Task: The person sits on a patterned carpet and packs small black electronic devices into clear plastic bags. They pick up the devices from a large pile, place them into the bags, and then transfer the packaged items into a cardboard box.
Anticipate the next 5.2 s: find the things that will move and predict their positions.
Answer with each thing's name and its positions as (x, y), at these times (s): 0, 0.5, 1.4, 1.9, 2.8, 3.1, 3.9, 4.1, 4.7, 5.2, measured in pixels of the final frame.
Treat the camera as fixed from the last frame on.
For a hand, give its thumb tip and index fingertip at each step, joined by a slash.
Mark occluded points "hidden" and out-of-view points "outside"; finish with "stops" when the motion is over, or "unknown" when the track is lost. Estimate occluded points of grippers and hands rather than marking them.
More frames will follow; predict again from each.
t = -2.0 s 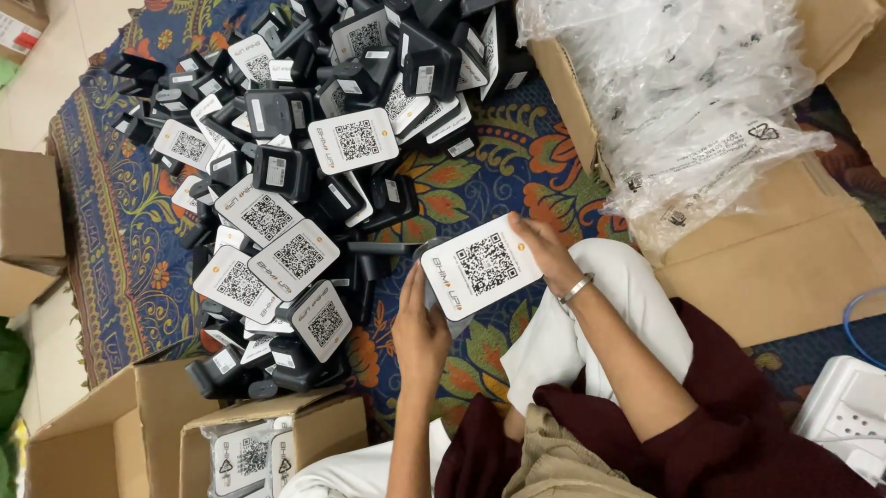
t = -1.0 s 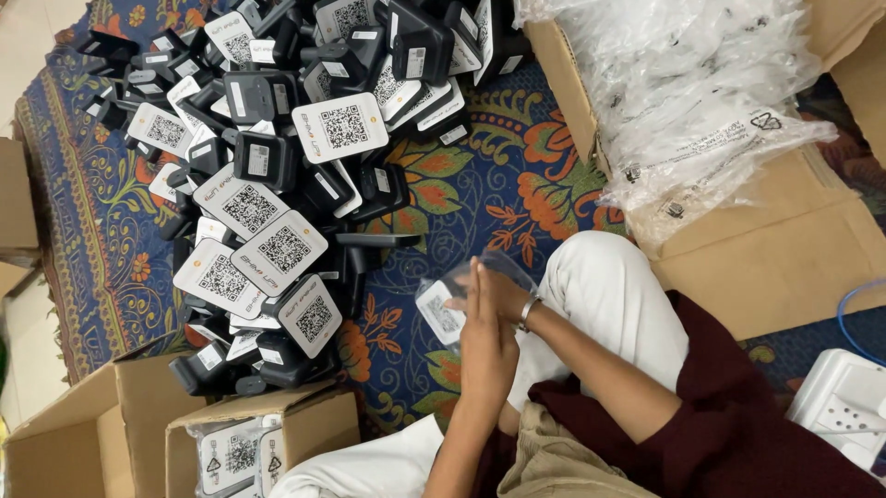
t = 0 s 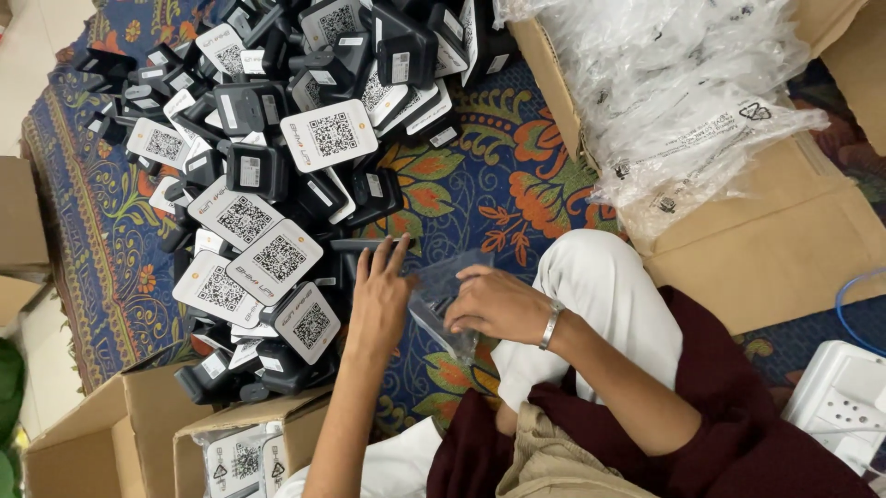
black QR code device: (450, 315) (460, 294) (453, 296) (453, 294) (458, 300) (458, 303) (471, 319) (468, 329) (360, 390) outside
clear plastic bag: (448, 300) (454, 273) (448, 277) (448, 273) (455, 289) (457, 289) (467, 310) (466, 323) (351, 389) outside
left hand: (406, 292)/(418, 282) (387, 276)/(402, 257) (387, 259)/(390, 249) (381, 269)/(396, 251) (408, 258)/(437, 257) (425, 259)/(443, 263) (487, 326)/(465, 282) (475, 301)/(447, 301) (374, 409)/(362, 385) outside
right hand: (455, 332)/(452, 328) (478, 272)/(477, 262) (476, 260)/(475, 239) (466, 309)/(482, 222) (465, 292)/(448, 271) (459, 290)/(448, 264) (472, 285)/(463, 269) (473, 263)/(482, 246) (408, 382)/(401, 337) outside

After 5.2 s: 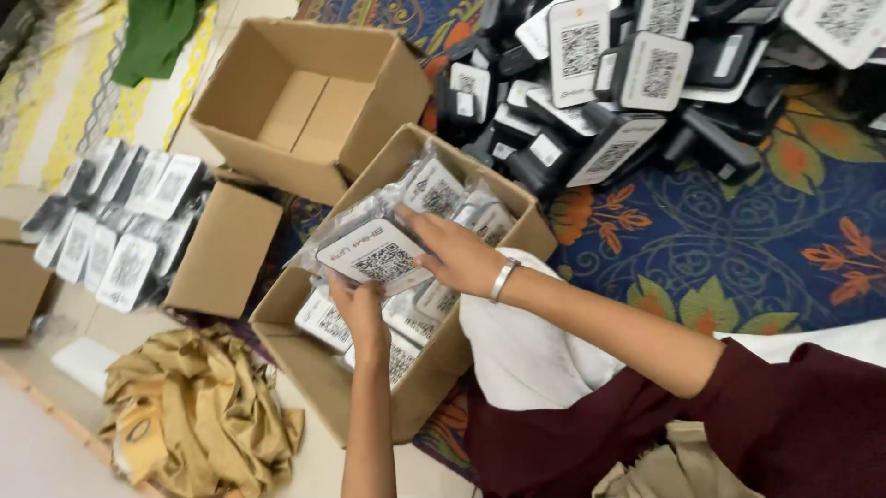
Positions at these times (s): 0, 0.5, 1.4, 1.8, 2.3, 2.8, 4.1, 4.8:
black QR code device: (374, 255) (374, 331) (406, 353) hidden hidden hidden hidden hidden
clear plastic bag: (367, 249) (371, 330) (405, 350) hidden hidden hidden hidden hidden
clear plastic bag: hidden hidden hidden outside outside outside (768, 202) (814, 206)
left hand: (378, 283)/(350, 244) (374, 352)/(371, 330) (625, 195)/(625, 158) outside outside outside (699, 169)/(676, 173) (730, 180)/(728, 136)
right hand: (418, 263)/(399, 202) (396, 316)/(351, 285) (671, 198)/(699, 158) outside outside outside (854, 229)/(828, 233) outside/(874, 216)

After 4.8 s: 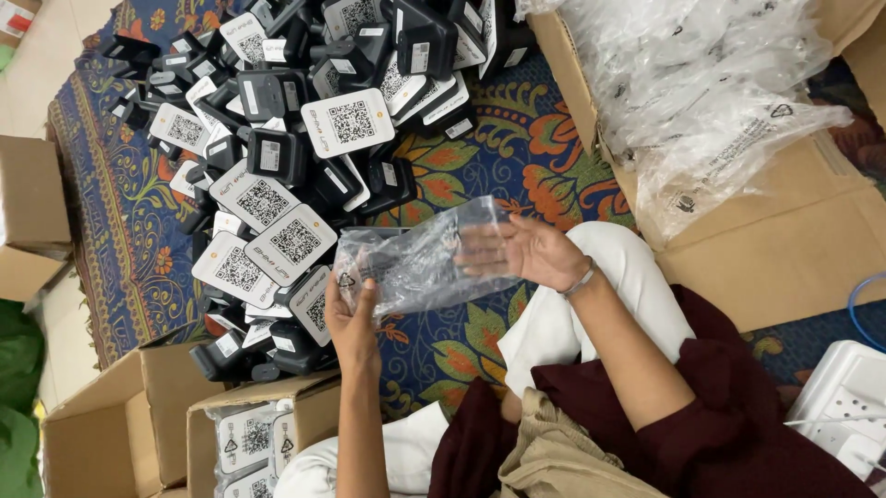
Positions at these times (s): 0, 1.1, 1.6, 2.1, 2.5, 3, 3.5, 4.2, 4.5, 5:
clear plastic bag: (419, 257) (479, 302) (418, 277) (431, 292) (420, 313) (433, 302) (432, 301) (424, 300) (436, 291) (435, 281)
black QR code device: (374, 241) (374, 241) (374, 241) (374, 241) (374, 241) (374, 241) (416, 233) (492, 205) (489, 240) (469, 258)
left hand: (372, 282)/(353, 259) (409, 271)/(418, 272) (336, 267)/(341, 278) (412, 283)/(370, 268) (451, 307)/(443, 294) (423, 306)/(422, 288) (433, 304)/(423, 282) (457, 312)/(440, 278) (454, 308)/(438, 263) (423, 308)/(406, 257)
right hand: (509, 219)/(463, 225) (467, 312)/(427, 266) (491, 320)/(459, 225) (476, 325)/(455, 240) (475, 321)/(454, 266) (443, 212)/(438, 245) (453, 230)/(448, 234) (540, 188)/(518, 193) (528, 201)/(506, 211) (504, 218)/(489, 223)

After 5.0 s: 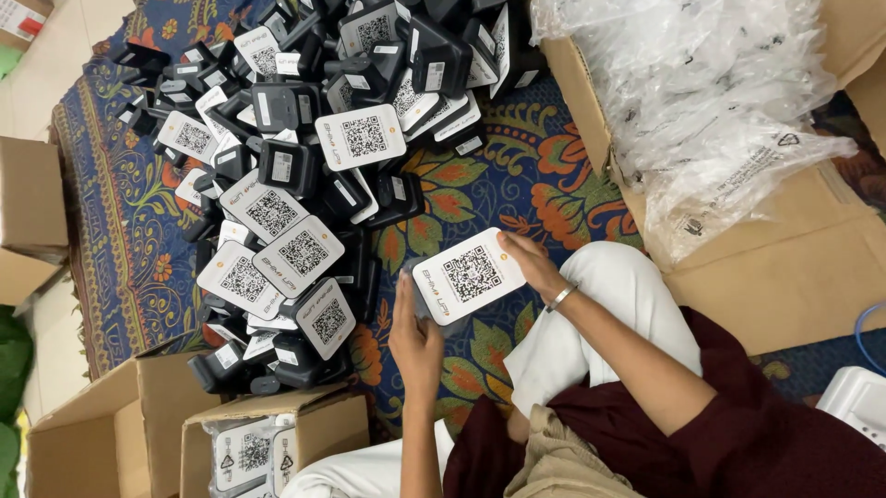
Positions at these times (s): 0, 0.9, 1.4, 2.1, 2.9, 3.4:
clear plastic bag: (432, 297) (446, 293) (463, 315) (464, 290) (458, 308) (464, 310)
black QR code device: (467, 277) (451, 298) (495, 312) (570, 289) (489, 313) (483, 320)
left hand: (419, 324)/(404, 273) (495, 324)/(483, 268) (464, 320)/(426, 284) (428, 305)/(387, 275) (424, 294)/(431, 277) (441, 317)/(449, 279)
right hand: (502, 237)/(488, 240) (465, 296)/(485, 296) (465, 305)/(460, 303) (486, 268)/(484, 261) (451, 310)/(451, 297) (458, 293)/(451, 269)

